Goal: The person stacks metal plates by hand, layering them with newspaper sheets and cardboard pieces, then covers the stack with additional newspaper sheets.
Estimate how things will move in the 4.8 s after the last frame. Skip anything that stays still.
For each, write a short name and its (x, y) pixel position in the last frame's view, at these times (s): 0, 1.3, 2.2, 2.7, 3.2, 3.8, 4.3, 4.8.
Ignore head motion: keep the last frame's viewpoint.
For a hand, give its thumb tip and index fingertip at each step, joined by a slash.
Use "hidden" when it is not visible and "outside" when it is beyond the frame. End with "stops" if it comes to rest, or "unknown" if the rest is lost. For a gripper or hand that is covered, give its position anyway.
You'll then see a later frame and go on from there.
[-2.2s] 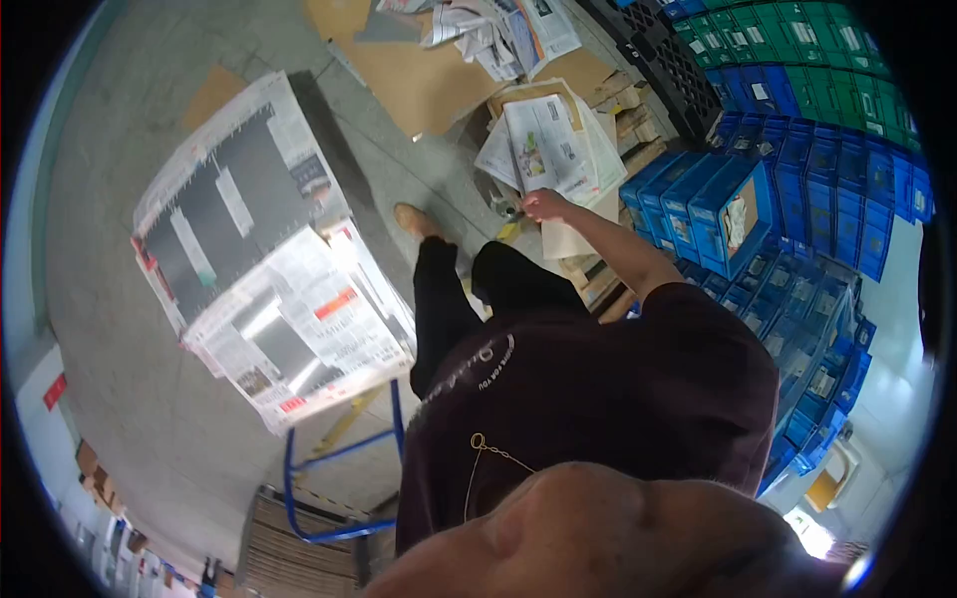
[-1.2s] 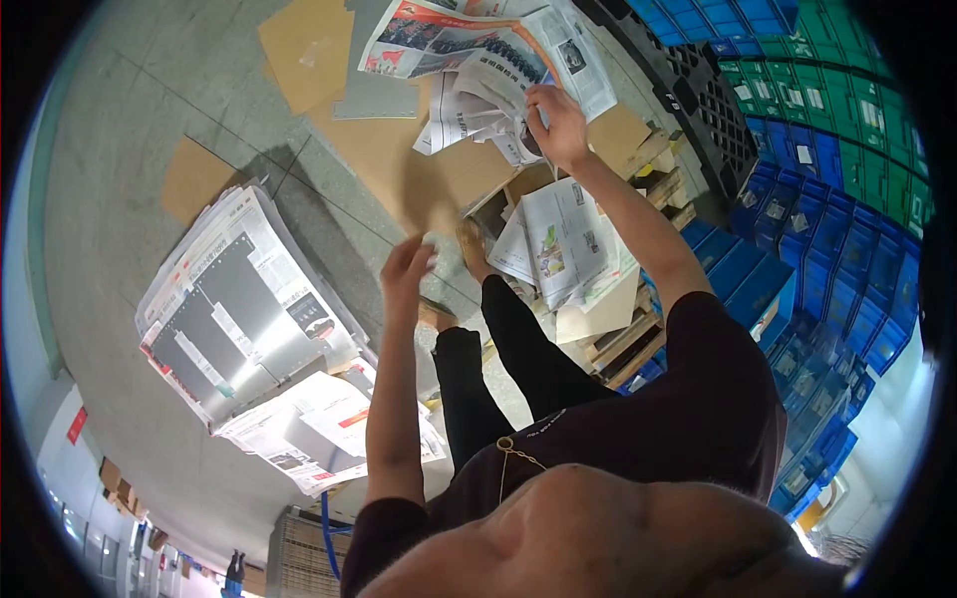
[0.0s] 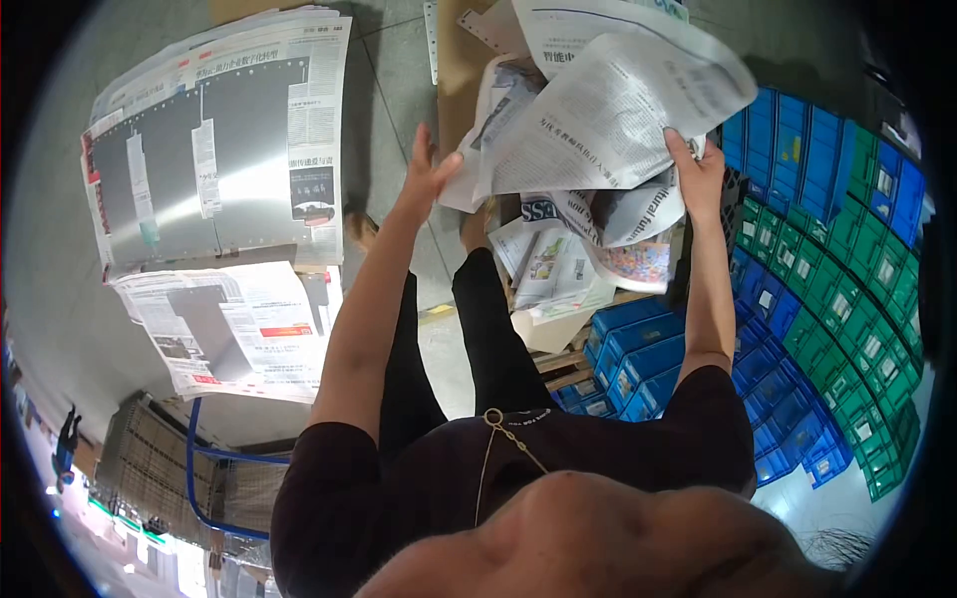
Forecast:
newspaper sheet with blue photo and red banner: (598, 105) (510, 159) (188, 261) (203, 244) (205, 189) (210, 171) stops
crumpled newspaper sheet with dark masthead: (636, 224) (558, 197) (309, 222) (412, 273) (526, 278) (354, 361) stops
colorful newspaper sheet with orange-red border: (604, 65) (604, 65) (604, 65) (604, 65) (604, 65) (592, 84) (615, 119) (631, 114)
left hand: (456, 156)/(433, 132) (357, 320)/(355, 302) (143, 273)/(122, 281) (238, 245)/(208, 238) (297, 170)/(273, 140) (420, 99)/(401, 73) (464, 31)/(454, 23) (455, 30)/(449, 29)
right hand: (667, 136)/(665, 128) (512, 28)/(522, 31) (485, 244)/(499, 235) (616, 356)/(627, 358) (557, 370)/(560, 371) (572, 109)/(594, 92) (627, 152)/(634, 155) (547, 62)/(553, 60)

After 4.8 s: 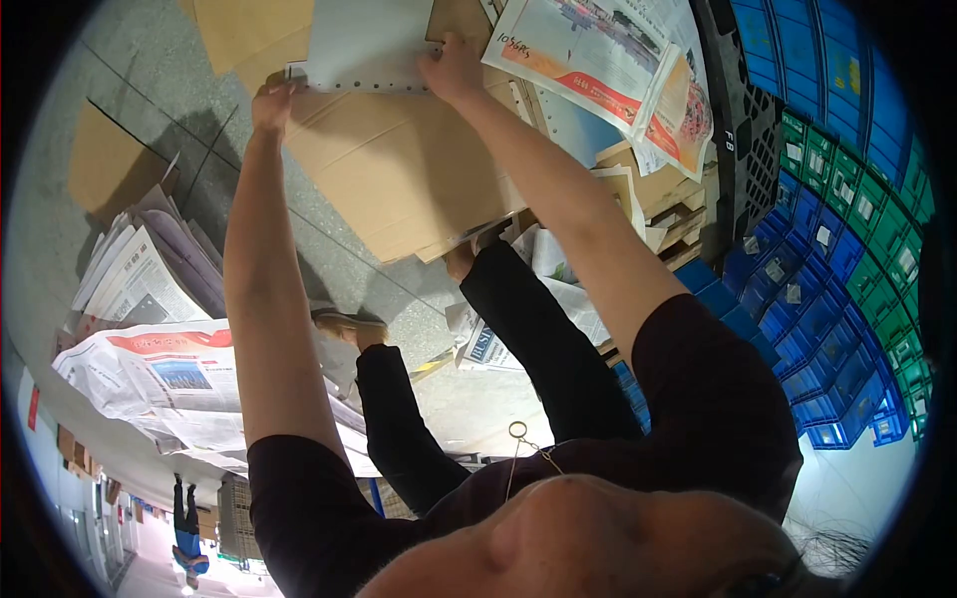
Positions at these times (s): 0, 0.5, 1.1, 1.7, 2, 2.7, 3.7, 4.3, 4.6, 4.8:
newspaper sheet with blue photo and red banner: (165, 381) (165, 381) (165, 381) (165, 381) (165, 381) (165, 381) (207, 419) (202, 422) (200, 399) (209, 395)
gray perforated metal plate: (369, 37) (350, 111) (209, 422) (196, 507) (190, 537) (189, 503) (187, 377) (173, 378) (146, 382) (168, 386)
left hand: (288, 82)/(285, 83) (278, 221)/(277, 213) (239, 465)/(231, 443) (236, 519)/(213, 524) (216, 536)/(209, 533) (239, 511)/(232, 494) (203, 465)/(199, 470) (163, 475)/(162, 474) (183, 454)/(186, 453) (186, 445)/(190, 446)
right hand: (433, 60)/(445, 48) (458, 136)/(454, 133) (313, 444)/(300, 432) (220, 510)/(215, 504) (217, 585)/(214, 573) (212, 520)/(211, 509) (192, 395)/(191, 386) (173, 404)/(169, 397) (145, 413)/(140, 411) (155, 412)/(153, 410)

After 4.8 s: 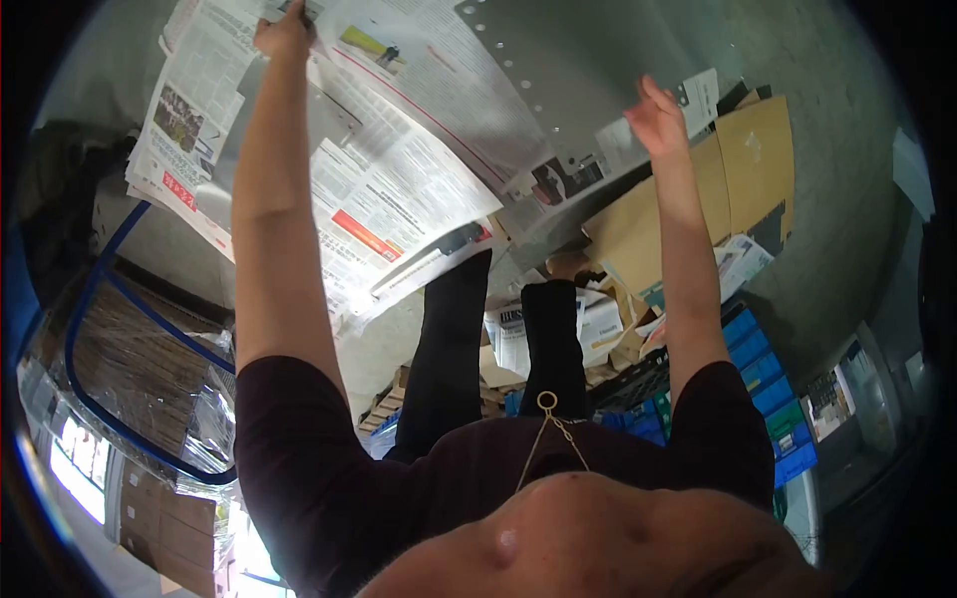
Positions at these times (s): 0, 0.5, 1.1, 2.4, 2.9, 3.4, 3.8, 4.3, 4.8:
newspaper sheet with blue photo and red banner: (419, 52) (451, 62) (540, 18) stops
colorful newspaper sheet with orange-red border: (728, 269) (728, 269) (728, 269) (728, 269) (711, 319) (703, 317) (692, 333) (656, 357) (643, 354)
newspaper sheet with landscape photo and green graphic: (751, 257) (751, 257) (751, 257) (751, 257) (751, 257) (751, 257) (751, 257) (670, 306) (706, 320)
gray perforated metal plate: (591, 60) (632, 109) (504, 47) outside stops
gray perforated metal plate: hidden hidden hidden hidden hidden hidden (739, 262) (719, 261) (723, 266)
left hand: (300, 1)/(280, 8) (513, 135)/(516, 90) (515, 172)/(520, 128) (604, 250)/(616, 230) (689, 256)/(696, 250) (728, 255)/(736, 241) (694, 284)/(697, 281) (734, 247)/(743, 236) (734, 232)/(737, 217)
right hand: (649, 84)/(649, 79) (676, 140)/(673, 127) (596, 73)/(589, 57) (648, 256)/(644, 256) (691, 288)/(702, 290) (676, 306)/(685, 304) (699, 292)/(715, 290) (641, 327)/(643, 328) (701, 284)/(711, 284)

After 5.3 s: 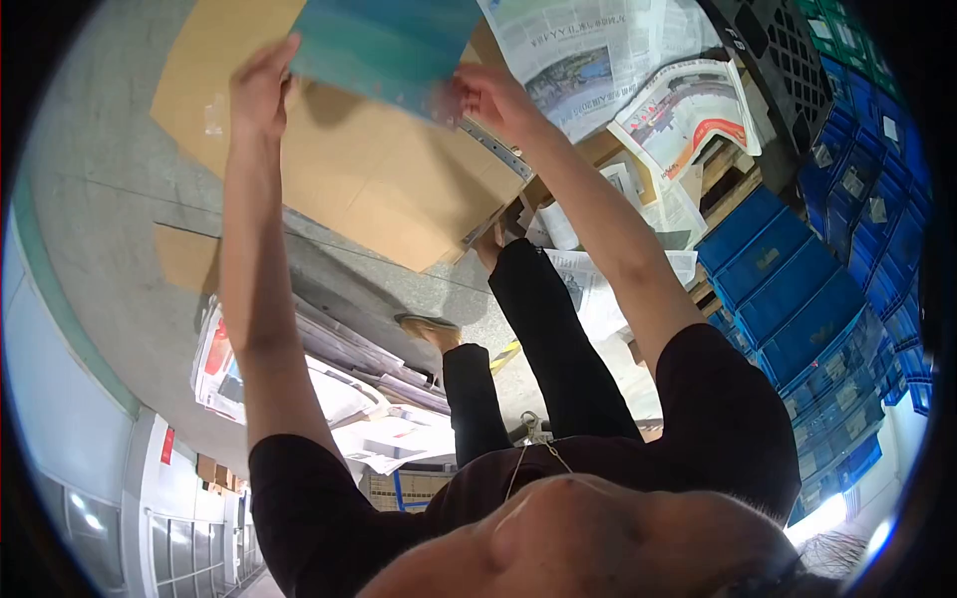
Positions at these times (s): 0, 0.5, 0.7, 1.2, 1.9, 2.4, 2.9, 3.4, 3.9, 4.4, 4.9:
newspaper sheet with landscape photo and green graphic: (576, 60) (576, 60) (576, 60) (576, 60) (576, 60) (576, 60) (576, 60) (576, 60) (576, 60) (576, 60) (597, 72)
gray perforated metal plate: (381, 45) (222, 292) (224, 364) (246, 453) (289, 499) (293, 432) (298, 396) (299, 383) (287, 370) stops
gray perforated metal plate: (491, 103) (491, 103) (491, 103) (491, 103) (491, 103) (491, 103) (491, 103) (491, 103) (491, 103) (491, 103) (525, 105)
left hand: (291, 47)/(292, 48) (269, 389)/(268, 384) (284, 425)/(281, 421) (299, 473)/(298, 464) (316, 511)/(309, 507) (330, 453)/(327, 438) (328, 422)/(329, 406) (344, 407)/(351, 402) (336, 407)/(348, 407) (444, 211)/(439, 198) (486, 108)/(465, 88)
right hand: (458, 80)/(449, 75) (331, 310)/(318, 304) (302, 391)/(303, 382) (288, 478)/(289, 471) (296, 530)/(298, 520) (317, 452)/(313, 435) (332, 408)/(321, 401) (334, 400)/(321, 390) (463, 295)/(462, 286) (516, 151)/(486, 126) (596, 133)/(607, 122)

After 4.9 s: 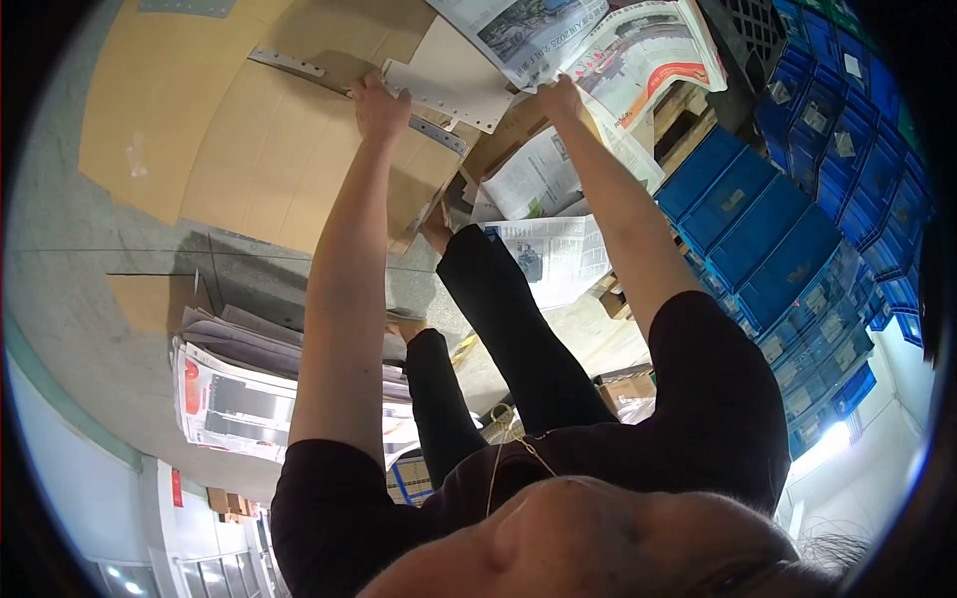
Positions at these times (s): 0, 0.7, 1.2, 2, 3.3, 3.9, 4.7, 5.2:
newspaper sheet with landscape photo and green graphic: (523, 30) (474, 79) stops
gray perforated metal plate: (449, 78) (409, 206) (275, 422) (299, 525) (269, 468) (272, 469) (332, 513) (372, 537)
left hand: (404, 89)/(378, 73) (283, 282)/(302, 232) (314, 473)/(308, 460) (335, 524)/(323, 526) (294, 474)/(290, 466) (306, 480)/(302, 471) (380, 500)/(375, 492) (421, 526)/(416, 517)
right hand: (531, 94)/(541, 81) (489, 275)/(478, 266) (376, 456)/(363, 446) (333, 529)/(331, 523) (422, 449)/(421, 442) (376, 464)/(380, 457) (302, 527)/(301, 523) (329, 548)/(330, 545)

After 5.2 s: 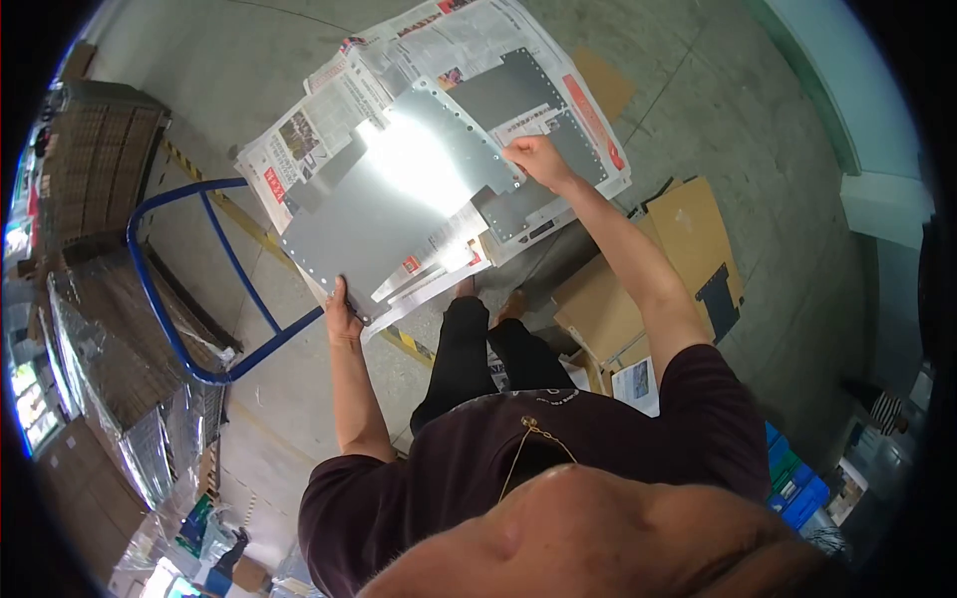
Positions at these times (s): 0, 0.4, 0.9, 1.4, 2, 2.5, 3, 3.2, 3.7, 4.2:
gray perforated metal plate: (401, 194) (402, 218) (414, 251) (442, 224) (478, 169) (452, 156) (441, 162) (440, 156) (452, 164) (429, 155)
left hand: (340, 277)/(349, 268) (343, 306)/(351, 295) (330, 328)/(348, 314) (329, 296)/(350, 278) (338, 224)/(364, 208) (326, 216)/(351, 202) (316, 219)/(342, 202) (313, 219)/(339, 201) unknown
right hand: (505, 152)/(509, 162) (525, 170)/(526, 178) (528, 220)/(522, 217) (579, 211)/(575, 194) (626, 229)/(633, 190) (610, 217)/(621, 177) (593, 213)/(603, 172) (593, 212)/(601, 170) (589, 214)/(592, 170) (578, 199)/(586, 158)

